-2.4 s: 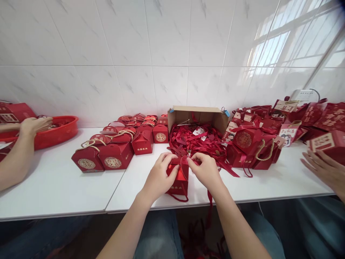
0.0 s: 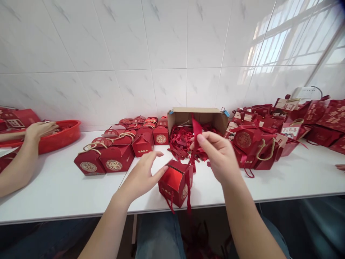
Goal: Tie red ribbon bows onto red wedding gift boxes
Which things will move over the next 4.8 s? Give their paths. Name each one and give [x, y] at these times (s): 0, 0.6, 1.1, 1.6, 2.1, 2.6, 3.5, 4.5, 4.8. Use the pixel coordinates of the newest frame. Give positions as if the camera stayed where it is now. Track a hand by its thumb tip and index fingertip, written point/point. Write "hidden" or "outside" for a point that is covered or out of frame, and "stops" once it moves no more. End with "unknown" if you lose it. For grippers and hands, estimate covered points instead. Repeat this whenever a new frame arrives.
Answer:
small red gift box with red cord handle: [176, 183] [177, 183] [178, 190] [181, 191] [181, 189] stops
red satin ribbon: [194, 153] [188, 167] [173, 164] [169, 167] [180, 166] [182, 168] [182, 171] [182, 176] [182, 176]
left hand: [166, 164]/[165, 155] [169, 170]/[175, 169] [169, 168]/[167, 160] [165, 163]/[167, 164] [156, 178]/[157, 182] [156, 170]/[157, 169] [170, 164]/[162, 172] [170, 172]/[164, 181] [169, 173]/[165, 182]
right hand: [199, 137]/[196, 145] [184, 150]/[184, 158] [176, 163]/[173, 170] [174, 166]/[174, 176] [198, 162]/[194, 162] [197, 186]/[200, 182] [196, 170]/[200, 178] [195, 176]/[206, 186] [198, 176]/[205, 187]

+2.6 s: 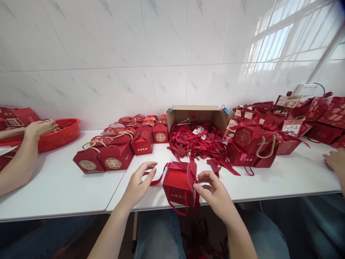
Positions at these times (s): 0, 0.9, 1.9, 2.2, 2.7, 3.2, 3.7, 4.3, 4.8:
red satin ribbon: [181, 166] [181, 169] [180, 175] stops
left hand: [155, 169]/[156, 167] [169, 162]/[161, 171] [169, 170]/[163, 179] [168, 171]/[164, 180] stops
right hand: [196, 185]/[199, 180] [195, 169]/[199, 176] [193, 174]/[205, 184] [197, 175]/[204, 185] [197, 177]/[204, 186] [196, 178]/[204, 186] [196, 179]/[203, 186] stops

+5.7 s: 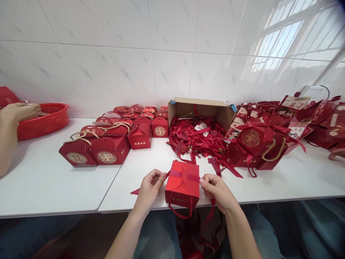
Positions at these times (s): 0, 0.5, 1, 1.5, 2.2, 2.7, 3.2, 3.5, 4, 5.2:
small red gift box with red cord handle: [183, 185] [185, 184] [185, 184] [184, 185] [182, 187] [182, 194] [182, 200] [181, 198] [185, 199] [185, 197]
red satin ribbon: [184, 176] [186, 176] [186, 176] [184, 171] [183, 167] [184, 169] [184, 171] [183, 170] [184, 169] [182, 144]
left hand: [167, 173]/[163, 181] [167, 173]/[164, 182] [169, 174]/[169, 181] [154, 179]/[155, 181] [145, 168]/[152, 168] [143, 134]/[147, 129] [169, 118]/[171, 114] [171, 110]/[173, 108] [179, 105]/[181, 115] [185, 130]/[188, 143]
right hand: [200, 179]/[210, 188] [202, 178]/[211, 188] [201, 179]/[211, 189] [213, 176]/[211, 176] [227, 170]/[216, 170] [233, 135]/[228, 131] [213, 119]/[207, 119] [216, 109]/[210, 110] [220, 103]/[213, 107] [198, 134]/[185, 138]

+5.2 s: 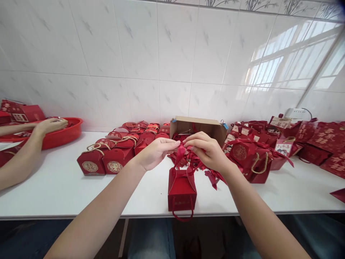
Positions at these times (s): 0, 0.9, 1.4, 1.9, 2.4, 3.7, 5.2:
red satin ribbon: [181, 153] [182, 177] [183, 176] [185, 180] [183, 180] [182, 177] [180, 174]
left hand: [183, 143]/[185, 152] [150, 180]/[147, 181] [177, 178]/[170, 175] [179, 181]/[162, 182] [177, 180]/[173, 172] [174, 173]/[168, 184] [180, 176]/[178, 173]
right hand: [192, 146]/[183, 149] [222, 173]/[222, 168] [192, 173]/[196, 176] [195, 176]/[203, 175] [201, 175]/[200, 190] [185, 174]/[184, 175] [182, 175]/[184, 172]

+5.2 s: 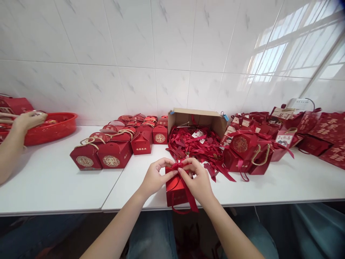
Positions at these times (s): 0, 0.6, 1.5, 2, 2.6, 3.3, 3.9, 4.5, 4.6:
small red gift box with red cord handle: [178, 189] [177, 190] [176, 195] stops
red satin ribbon: [178, 168] [180, 169] [179, 174] [177, 175] [176, 177] stops
left hand: [177, 170]/[175, 167] [177, 168]/[177, 168] [174, 176]/[176, 177] [174, 178]/[176, 178] [175, 173]/[173, 174] [174, 181]/[172, 178] [174, 183]/[171, 183] [177, 174]/[171, 181] [178, 172]/[171, 181]
right hand: [180, 169]/[182, 167] [179, 172]/[178, 176] [189, 174]/[186, 170] [184, 173]/[176, 172] [190, 180]/[172, 187] [190, 178]/[172, 186] stops

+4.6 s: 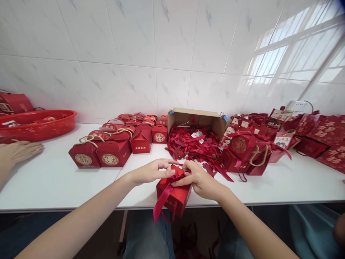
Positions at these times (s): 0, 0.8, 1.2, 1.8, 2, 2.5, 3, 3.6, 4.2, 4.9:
small red gift box with red cord handle: [174, 193] [176, 193] [175, 194] [177, 196] [176, 196] [180, 189] [187, 179] [291, 187] [281, 166] [289, 164]
red satin ribbon: [174, 177] [180, 173] [180, 172] [181, 174] [182, 173] [184, 169] [189, 165] [303, 179] [286, 156] [294, 158]
left hand: [177, 171]/[169, 180] [182, 173]/[166, 176] [182, 175]/[168, 177] [184, 177]/[171, 181] [183, 176]/[172, 181] [184, 172]/[176, 177] [184, 164]/[178, 160] [175, 170]/[172, 170] [176, 177]/[172, 178] [178, 178]/[175, 180]
right hand: [186, 177]/[170, 185] [185, 164]/[190, 163] [185, 163]/[193, 165] [188, 160]/[201, 165] [193, 159]/[189, 162] [188, 163]/[189, 168] [200, 182]/[207, 160] [271, 186]/[339, 201] [268, 178]/[282, 179] [251, 142]/[272, 133]

